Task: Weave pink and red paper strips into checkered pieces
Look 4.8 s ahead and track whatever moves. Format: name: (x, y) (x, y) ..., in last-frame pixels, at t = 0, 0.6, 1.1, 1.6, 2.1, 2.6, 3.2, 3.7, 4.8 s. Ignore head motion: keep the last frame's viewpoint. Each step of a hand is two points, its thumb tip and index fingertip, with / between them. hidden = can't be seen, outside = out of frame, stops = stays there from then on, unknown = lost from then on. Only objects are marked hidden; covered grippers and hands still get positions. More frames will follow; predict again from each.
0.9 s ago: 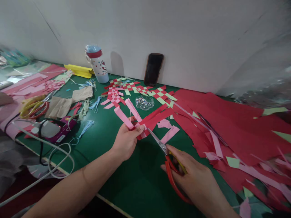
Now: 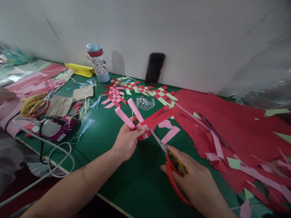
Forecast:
pink and red woven paper piece: (143, 129) (144, 130) (144, 130) (144, 132) (144, 132) (139, 127) (143, 159) (135, 168) (132, 167)
red and yellow handled scissors: (168, 154) (168, 154) (168, 155) (168, 156) (168, 156) (190, 143) (202, 140) (203, 140) (218, 150)
short red paper offcut: hidden hidden hidden hidden (155, 128) (179, 140) (179, 140) (179, 140) hidden
left hand: (147, 125)/(140, 118) (148, 125)/(140, 119) (148, 126)/(141, 118) (149, 127)/(142, 119) (149, 127)/(142, 120) (143, 124)/(138, 117) (146, 161)/(153, 142) (124, 158)/(131, 148) (125, 180)/(129, 157)
right hand: (165, 162)/(167, 146) (165, 163)/(166, 146) (166, 164)/(166, 146) (165, 164)/(165, 147) (166, 164)/(165, 148) (185, 151)/(191, 136) (202, 148)/(210, 134) (202, 148)/(210, 136) (167, 134)/(164, 125)

